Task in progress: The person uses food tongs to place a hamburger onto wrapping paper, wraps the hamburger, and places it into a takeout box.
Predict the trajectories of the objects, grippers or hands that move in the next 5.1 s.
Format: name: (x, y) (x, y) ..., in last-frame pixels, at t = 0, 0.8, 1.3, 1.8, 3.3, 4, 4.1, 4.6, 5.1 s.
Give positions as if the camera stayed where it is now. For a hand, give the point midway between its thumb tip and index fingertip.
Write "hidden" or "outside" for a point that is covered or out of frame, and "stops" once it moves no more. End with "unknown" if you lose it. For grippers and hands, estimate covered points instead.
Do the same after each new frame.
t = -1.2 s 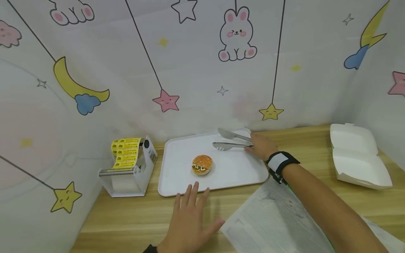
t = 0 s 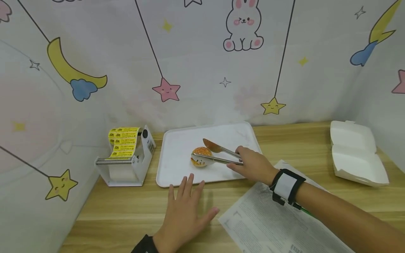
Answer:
metal food tongs: (221, 155) (235, 154) (329, 193) (347, 230) (285, 151) (249, 148) (249, 149) (254, 151) (254, 151)
sesame hamburger: (201, 157) (211, 150) (290, 179) (306, 213) (307, 218) stops
left hand: (207, 193) (209, 193) (219, 192) (221, 196) (215, 195) (211, 196) (210, 196) (216, 194) (270, 187)
right hand: (228, 161) (241, 163) (336, 205) (357, 244) (292, 159) (252, 152) (252, 152) (266, 141) (340, 227)

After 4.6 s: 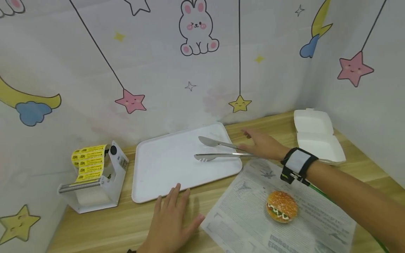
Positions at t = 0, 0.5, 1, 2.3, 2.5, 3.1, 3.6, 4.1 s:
newsprint wrapping paper: (276, 216) (276, 216) (276, 216) (278, 217) (278, 217) (282, 219) (290, 222) (291, 224)
left hand: (193, 199) (243, 183) (243, 156) (260, 165) (267, 166) (276, 169) (274, 219) (277, 219)
right hand: (237, 139) (309, 209) (316, 229) unknown

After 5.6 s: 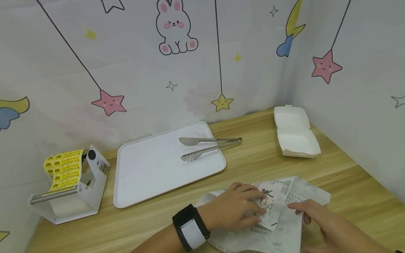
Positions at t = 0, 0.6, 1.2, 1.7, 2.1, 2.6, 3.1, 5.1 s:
newsprint wrapping paper: (269, 216) (265, 209) (260, 212) (260, 214) (260, 213) (263, 215) (268, 215) (272, 211)
left hand: (259, 214) (255, 192) (252, 183) (252, 186) (254, 195) (255, 209) (256, 209) (260, 206)
right hand: (287, 225) (286, 202) (277, 196) (263, 207) (263, 207) (264, 206) (309, 188) unknown

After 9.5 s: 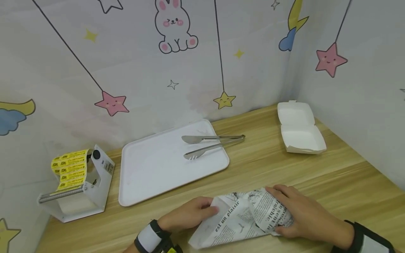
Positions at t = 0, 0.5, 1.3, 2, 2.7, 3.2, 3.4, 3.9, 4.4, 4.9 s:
newsprint wrapping paper: (252, 216) (254, 214) (263, 212) (272, 215) (272, 214) (272, 215) (272, 215) (271, 214) (270, 214) (265, 213)
left hand: (219, 209) (225, 206) (256, 201) (262, 200) (262, 200) (262, 202) (265, 207) (264, 210) (263, 211) (254, 200)
right hand: (264, 207) (263, 206) (261, 209) (260, 207) (277, 207) (286, 213) (285, 214) (271, 207) (267, 210) (266, 209)

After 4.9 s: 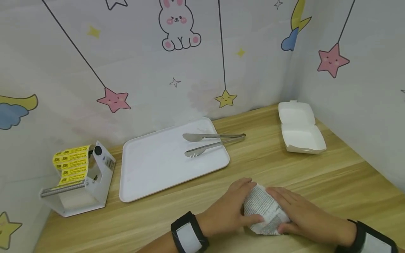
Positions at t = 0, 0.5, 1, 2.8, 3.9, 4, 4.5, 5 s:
newsprint wrapping paper: (265, 211) (263, 209) (263, 210) (263, 210) (258, 212) (257, 212) (262, 215) (266, 215)
yellow sticker label: hidden hidden hidden (62, 191) (209, 180) (231, 172) (258, 169) (271, 177)
left hand: (255, 198) (179, 176) (63, 196) (54, 193) (189, 192) (216, 194) (256, 202) (258, 204)
right hand: (266, 207) (266, 207) (265, 208) (267, 208) (260, 209) (259, 210) (258, 211) (268, 174)

